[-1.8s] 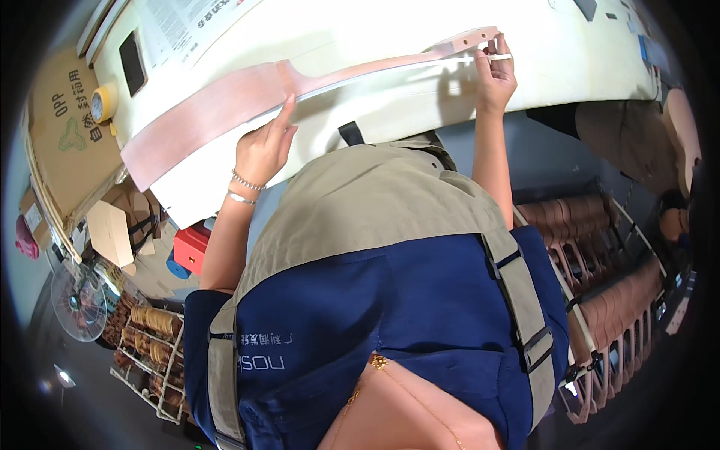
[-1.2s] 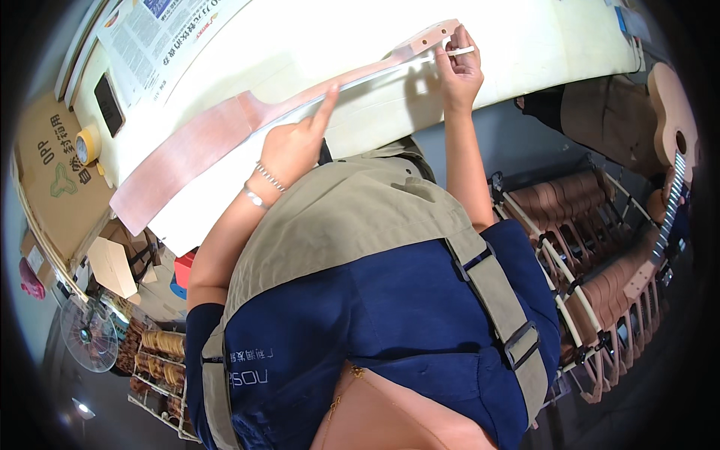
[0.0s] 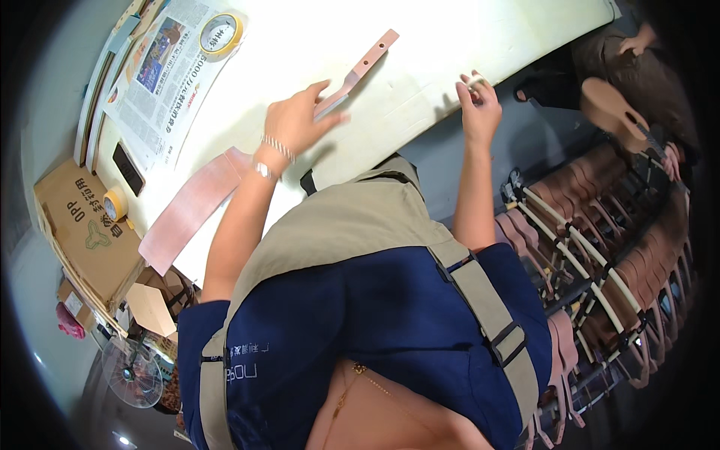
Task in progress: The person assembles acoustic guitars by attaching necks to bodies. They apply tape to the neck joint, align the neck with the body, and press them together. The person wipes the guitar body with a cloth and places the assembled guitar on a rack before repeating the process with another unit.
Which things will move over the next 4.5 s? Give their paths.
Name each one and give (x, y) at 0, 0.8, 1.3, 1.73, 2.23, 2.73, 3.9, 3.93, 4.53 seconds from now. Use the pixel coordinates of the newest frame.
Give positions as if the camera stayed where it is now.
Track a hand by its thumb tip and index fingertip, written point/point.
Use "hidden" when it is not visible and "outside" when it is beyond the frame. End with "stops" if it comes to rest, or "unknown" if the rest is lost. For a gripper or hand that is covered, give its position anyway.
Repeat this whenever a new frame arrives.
pinkish wooden ukulele: (231, 169) (232, 174) (236, 172) (239, 171) (243, 167) (242, 168) (225, 180) (216, 183) (311, 183)
thin white tape roll: (476, 83) (444, 61) stops
left hand: (334, 116)/(326, 90) (336, 139)/(325, 115) (226, 196)/(213, 178) (215, 206)/(199, 183) (216, 195)/(206, 177) (222, 207)/(211, 184) (281, 137)/(276, 135) (245, 154)/(236, 149) (210, 228)/(186, 194)
right hand: (456, 84)/(463, 76) (342, 124)/(323, 97) (353, 118)/(329, 95) (362, 115)/(335, 94) (361, 115)/(336, 94) (360, 115)/(336, 94) (334, 130)/(332, 110) (333, 140)/(333, 124) (488, 233)/(461, 199)

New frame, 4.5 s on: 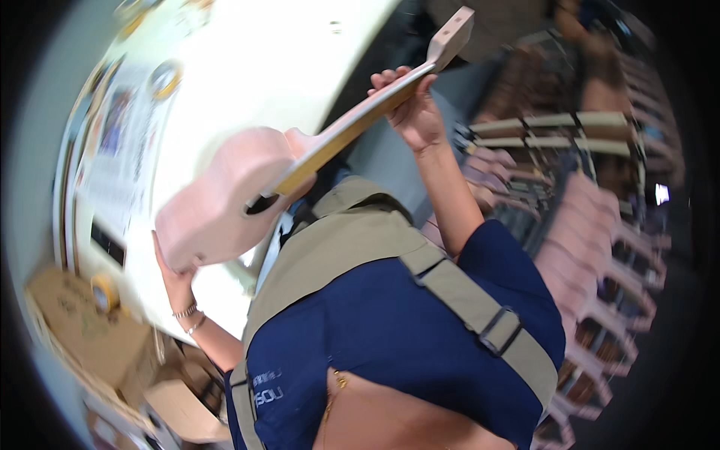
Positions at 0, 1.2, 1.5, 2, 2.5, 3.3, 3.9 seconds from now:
pinkish wooden ukulele: (281, 171) (454, 198) (463, 211) (469, 212) (475, 206) hidden hidden
tan ukulele with dark headstock: hidden (476, 196) (476, 196) (476, 196) (474, 196) (443, 145) (211, 196)
left hand: (201, 256)/(168, 235) (318, 205)/(313, 181) (338, 201)/(333, 177) (338, 208)/(336, 186) (338, 216)/(339, 197) (348, 121)/(346, 125) (166, 261)/(153, 269)
right hand: (436, 79)/(398, 72) (482, 211)/(479, 218) (488, 226)/(489, 239) (497, 230)/(495, 240) (509, 201)/(510, 204) (554, 197)/(548, 194) (302, 83)/(283, 99)

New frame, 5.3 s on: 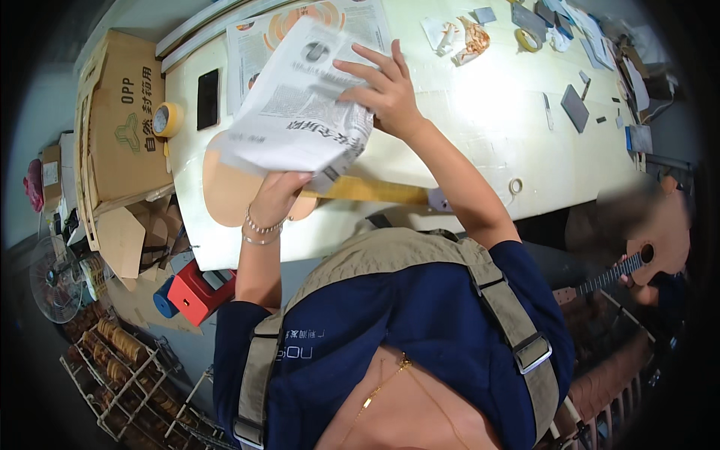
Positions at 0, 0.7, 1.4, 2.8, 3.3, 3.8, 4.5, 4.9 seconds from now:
tan ukulele with dark headstock: (315, 189) (315, 189) (315, 181) (307, 180) (324, 175) (309, 179) stops
newspaper sheet: (304, 107) (312, 213) (289, 193) (276, 182) (276, 182) (283, 173) (285, 172) (279, 180)
left hand: (302, 169)/(318, 154) (295, 216)/(290, 193) (284, 176)/(290, 133) (244, 177)/(246, 173) (272, 208)/(268, 208) (293, 173)/(290, 175) (277, 171)/(257, 151) (250, 167)/(253, 160)
right hand: (356, 97)/(348, 85) (349, 215)/(343, 206) (362, 167)/(368, 170) (385, 173)/(388, 172) (402, 175)/(404, 176) (392, 174)/(395, 177) (381, 174)/(387, 176) (381, 176)/(386, 178)

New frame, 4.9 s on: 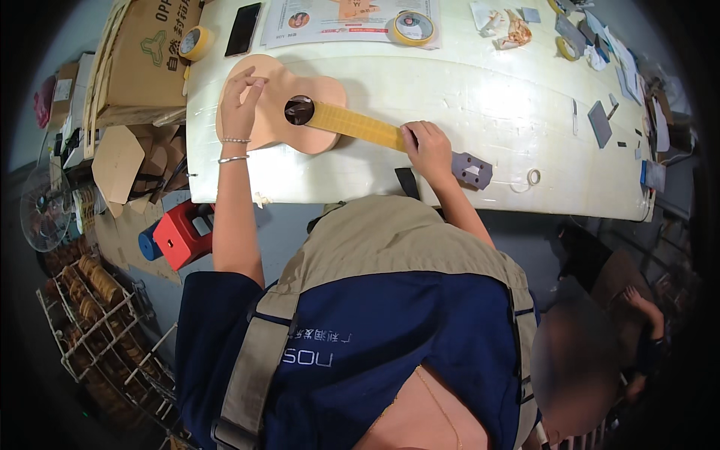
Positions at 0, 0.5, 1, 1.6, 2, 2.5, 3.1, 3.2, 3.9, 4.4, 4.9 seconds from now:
tan ukulele with dark headstock: (326, 116) (351, 76) (429, 111) (451, 115) (451, 115) (451, 115) (433, 117) (433, 118) (434, 117) (441, 116) (441, 114)
thin white tape roll: (533, 177) (534, 179) (541, 207) (512, 182) (509, 183) (567, 221) (564, 198) (564, 198) (561, 200) (558, 196) (555, 193)
left hand: (273, 89)/(278, 85) (366, 77)/(367, 58) (317, 90)/(327, 94) (407, 147)/(416, 154) (436, 162)/(433, 157) (309, 122)/(308, 123) (304, 112)/(305, 114) (304, 112)/(305, 115) (295, 115)/(296, 108) (303, 124)/(315, 107) (331, 129)/(357, 115)
right hand: (405, 129)/(410, 131) (527, 176)/(526, 178) (542, 206)/(536, 199) (493, 180)/(505, 159) (473, 167)/(504, 156) (549, 204)/(574, 204) (549, 187)/(577, 190) (549, 187)/(576, 190) (546, 189)/(575, 191) (540, 185)/(570, 186) (538, 180)/(568, 182)

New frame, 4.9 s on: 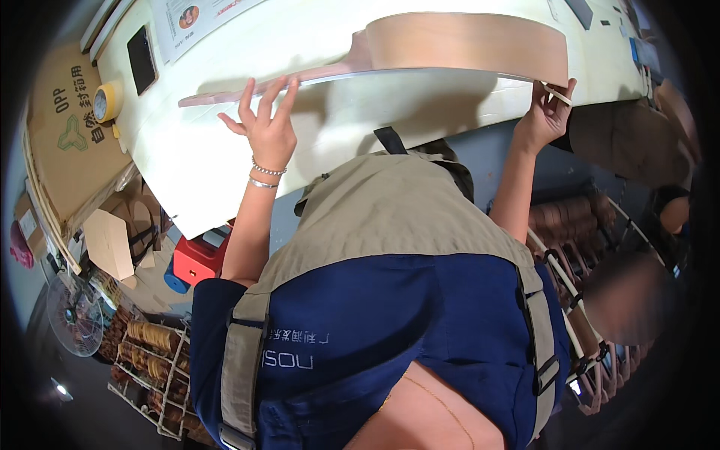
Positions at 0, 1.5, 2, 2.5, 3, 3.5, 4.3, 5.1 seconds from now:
tan ukulele with dark headstock: (394, 43) outside (41, 228) (65, 234) (75, 205) (66, 223) (74, 216) (66, 259)
thin white tape roll: (558, 96) (631, 106) (633, 74) (658, 95) (666, 99) hidden hidden (241, 149)
right hand: (534, 83)/(569, 81) (583, 61)/(641, 86) unknown

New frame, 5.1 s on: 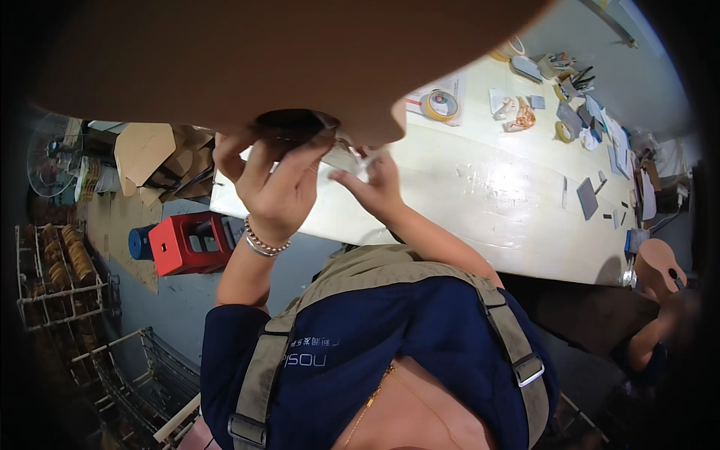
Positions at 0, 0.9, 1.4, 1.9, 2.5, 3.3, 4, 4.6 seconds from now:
tan ukulele with dark headstock: (309, 79) (377, 162) (379, 165) (380, 164) (376, 170) (379, 174) (381, 171) (387, 166)
thin white tape roll: (369, 161) (438, 184) (438, 193) (484, 205) (520, 216) (517, 217) (515, 216) (513, 212)
left hand: (316, 144)/(318, 134) (364, 196)/(363, 183) (357, 197)/(359, 187) (350, 188)/(359, 184) (351, 196)/(360, 188) (372, 206)/(392, 191) (412, 214)/(436, 196) (472, 199)/(476, 191)
right hand: (336, 173)/(367, 114) (398, 202)/(441, 158) (423, 191)/(439, 169) (467, 198)/(486, 184) (508, 209)/(524, 201) (505, 211)/(522, 202) (502, 211)/(520, 200) (501, 206)/(517, 197)

